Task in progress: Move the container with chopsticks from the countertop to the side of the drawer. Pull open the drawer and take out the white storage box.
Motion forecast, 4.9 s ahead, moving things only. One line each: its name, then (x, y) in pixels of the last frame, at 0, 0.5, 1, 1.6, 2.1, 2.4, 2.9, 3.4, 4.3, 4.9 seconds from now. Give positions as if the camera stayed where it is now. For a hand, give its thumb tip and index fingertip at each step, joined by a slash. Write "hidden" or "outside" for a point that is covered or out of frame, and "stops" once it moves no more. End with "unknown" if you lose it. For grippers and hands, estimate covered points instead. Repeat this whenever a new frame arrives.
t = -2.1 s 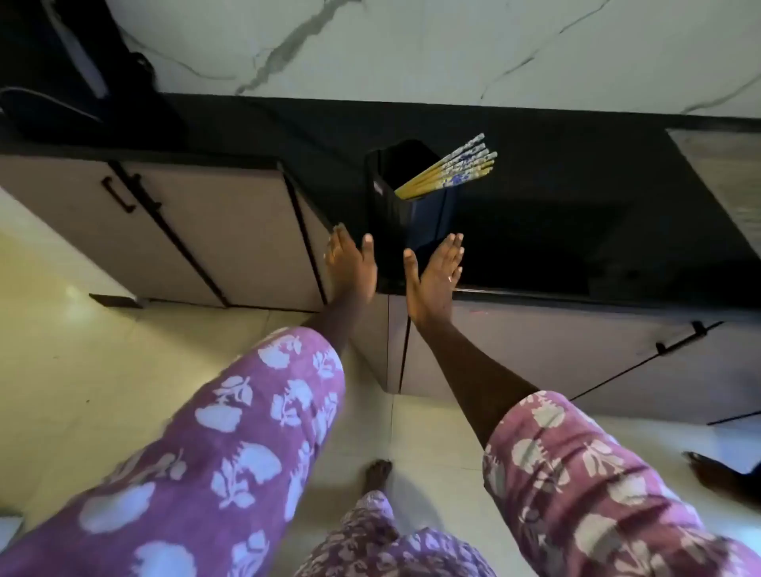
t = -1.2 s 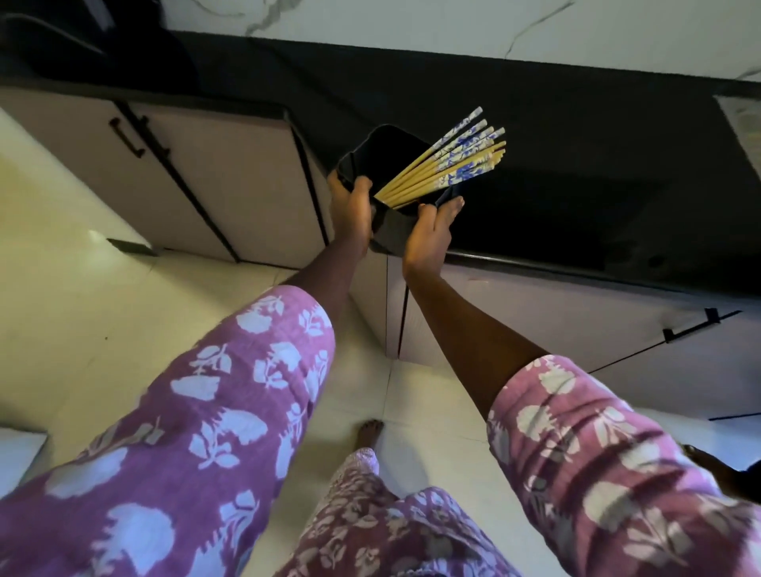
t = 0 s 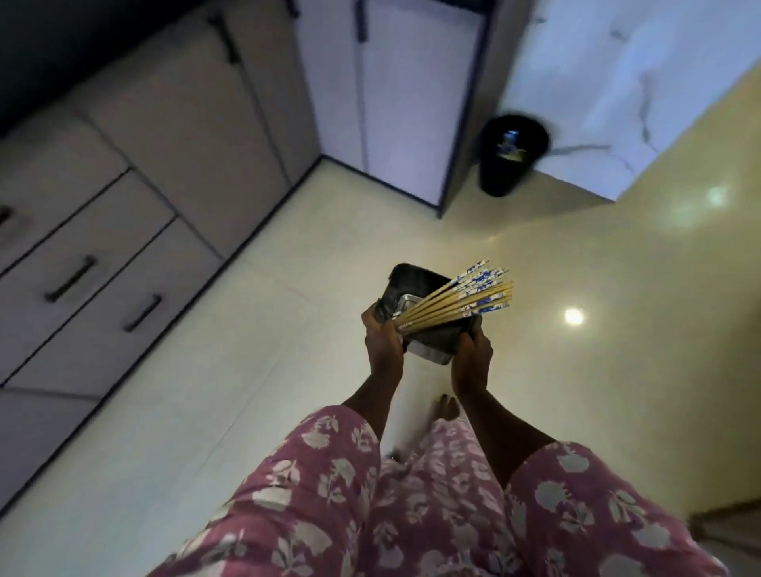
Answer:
black plastic container: (426, 313) (154, 280) outside outside outside outside stops
kitchen drawer with black handle: (48, 196) (48, 196) (48, 196) (48, 196) (48, 196) (48, 196) (48, 196) (13, 235) (43, 257) (65, 275)
left hand: (390, 327)/(383, 304) (128, 315)/(118, 305) outside outside outside outside outside outside (1, 270)/outside outside/(6, 284)
right hand: (463, 334)/(459, 317) (193, 263)/(191, 259) outside outside outside outside outside outside (20, 246)/(13, 245) (33, 265)/(20, 253)

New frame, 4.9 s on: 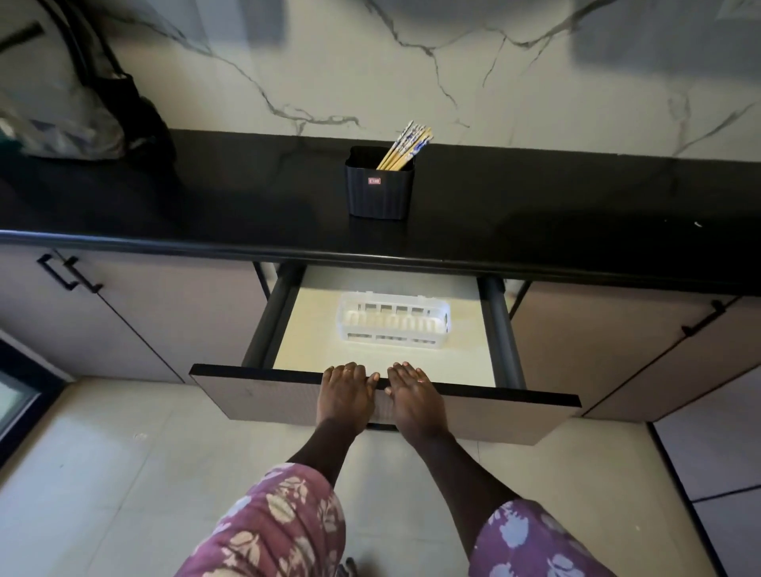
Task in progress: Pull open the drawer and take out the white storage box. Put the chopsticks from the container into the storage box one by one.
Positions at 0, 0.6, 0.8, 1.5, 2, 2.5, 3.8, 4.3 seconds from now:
black plastic container: (379, 184) (379, 184) (379, 184) (379, 184) (379, 184) (379, 184) (414, 192) (412, 185)
kitchen drawer with black handle: (383, 357) (378, 427) (379, 421) (407, 345) stops
white slotted storage box: (395, 320) (395, 320) (395, 320) (390, 383) stops
left hand: (372, 373)/(362, 374) (361, 485)/(347, 457) (360, 476)/(347, 443) (326, 379)/(321, 374) (317, 351)/(309, 342) (348, 159)/(331, 165) (401, 178)/(370, 169) (402, 188)/(363, 171)
right hand: (388, 388)/(390, 367) (381, 493)/(382, 457) (385, 483)/(386, 450) (450, 384)/(457, 392) (454, 350)/(462, 348) (418, 167)/(423, 182) (454, 165)/(456, 172) (448, 157)/(459, 166)

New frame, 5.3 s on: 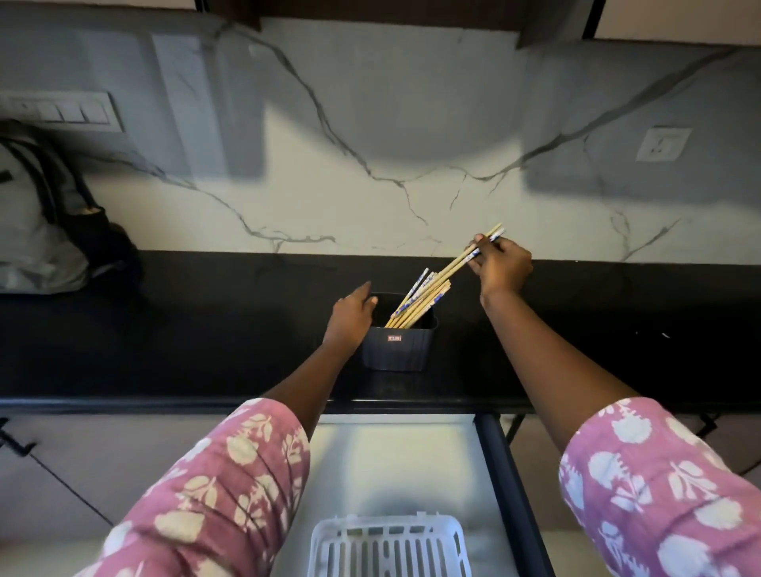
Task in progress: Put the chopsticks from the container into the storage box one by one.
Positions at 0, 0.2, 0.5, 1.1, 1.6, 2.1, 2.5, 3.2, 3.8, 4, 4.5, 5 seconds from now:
pair of blue-patterned wooden chopsticks: (449, 271) (425, 281) (417, 285) (405, 309) (389, 313) (402, 359) (398, 411) (394, 531) (390, 547) (391, 544) (383, 538) hidden
left hand: (372, 298)/(366, 283) (411, 286)/(404, 269) (410, 302)/(409, 288) (393, 320)/(390, 312) (392, 318)/(398, 314) (395, 369)/(402, 366) (363, 405)/(355, 400) (302, 381)/(280, 365) (316, 383)/(289, 366) stops
right hand: (476, 240)/(473, 243) (453, 241)/(451, 242) (438, 250)/(436, 251) (487, 320)/(480, 320) (435, 356)/(429, 365) (397, 356)/(393, 345) (390, 406)/(390, 401) (394, 529)/(377, 523) (381, 556)/(373, 556) (373, 549)/(368, 553) outside/(371, 571) unknown

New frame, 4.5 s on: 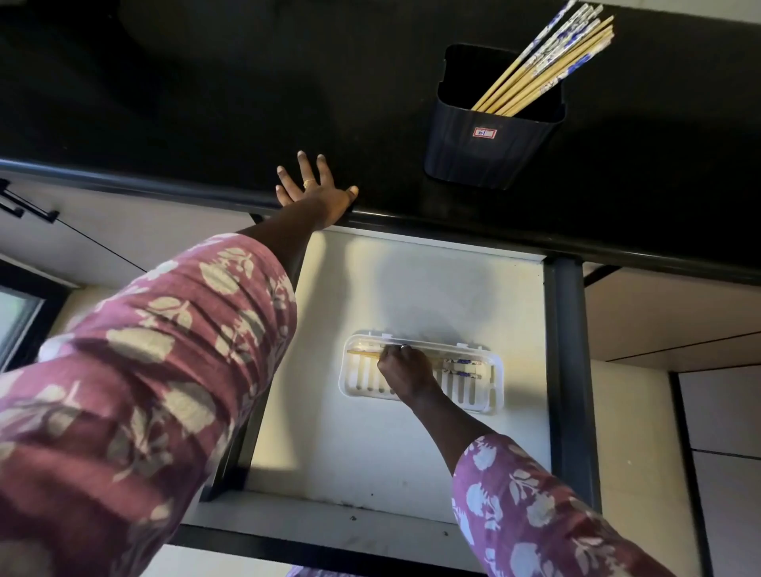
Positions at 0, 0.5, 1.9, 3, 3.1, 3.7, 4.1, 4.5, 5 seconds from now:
pair of blue-patterned wooden chopsticks: hidden hidden (542, 82) (626, 10) outside outside outside (531, 93) (458, 241)
left hand: (356, 187)/(320, 158) (355, 186)/(320, 157) (356, 186)/(347, 158) (355, 180)/(336, 153) (358, 161)/(331, 137) outside (564, 61)/(562, 72) (518, 142)/(532, 148) (402, 200)/(394, 184)

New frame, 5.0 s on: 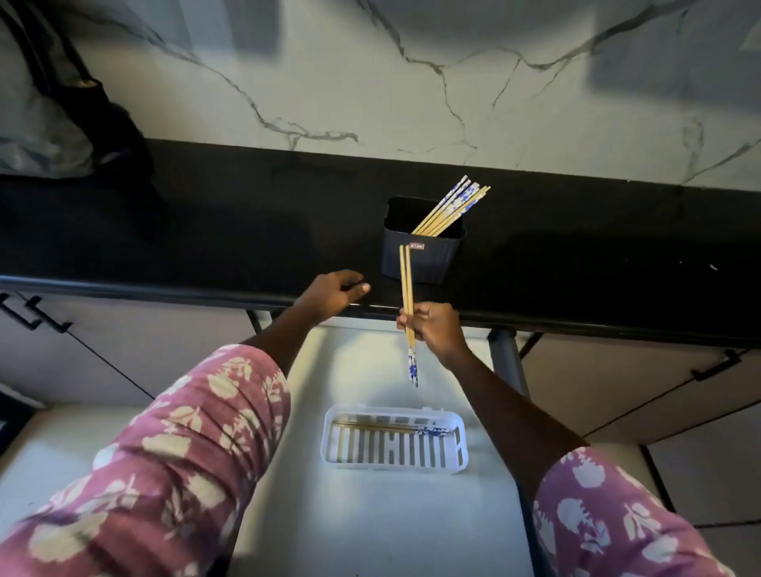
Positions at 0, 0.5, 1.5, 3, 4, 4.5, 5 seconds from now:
pair of blue-patterned wooden chopsticks: (409, 315) (395, 425) (393, 430) stops
pair of blue-patterned wooden chopsticks: hidden hidden hidden (456, 212) (471, 199) (492, 137) (453, 166)
left hand: (366, 289)/(360, 280) (338, 285)/(298, 276) (349, 294)/(301, 271) (349, 295)/(301, 272) (349, 294)/(301, 270) (372, 209)/(354, 202) (457, 166)/(454, 154)
right hand: (403, 320)/(401, 316) (402, 424)/(392, 422) (402, 490)/(404, 452) (464, 192)/(467, 205) (506, 172)/(500, 174) (533, 95)/(536, 86) (488, 104)/(491, 98)

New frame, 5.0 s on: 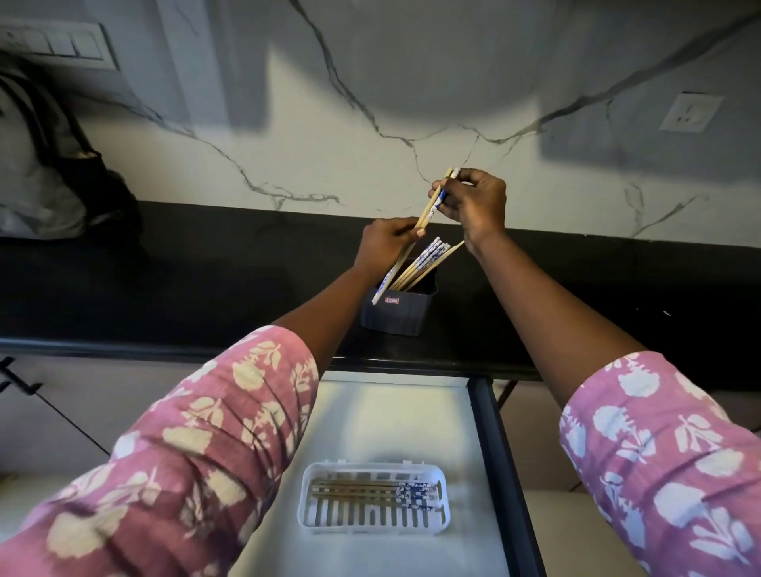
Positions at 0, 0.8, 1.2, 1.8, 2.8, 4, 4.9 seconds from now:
pair of blue-patterned wooden chopsticks: (417, 233) (417, 236) (398, 244) (385, 251) (376, 325) (370, 487) (369, 492)
left hand: (421, 232)/(419, 222) (395, 235)/(393, 236) (386, 232)/(380, 231) (378, 239)/(379, 233) (373, 314)/(376, 307) (332, 348)/(302, 319) (331, 346)/(301, 318)
right hand: (443, 184)/(444, 180) (489, 229)/(498, 224) unknown

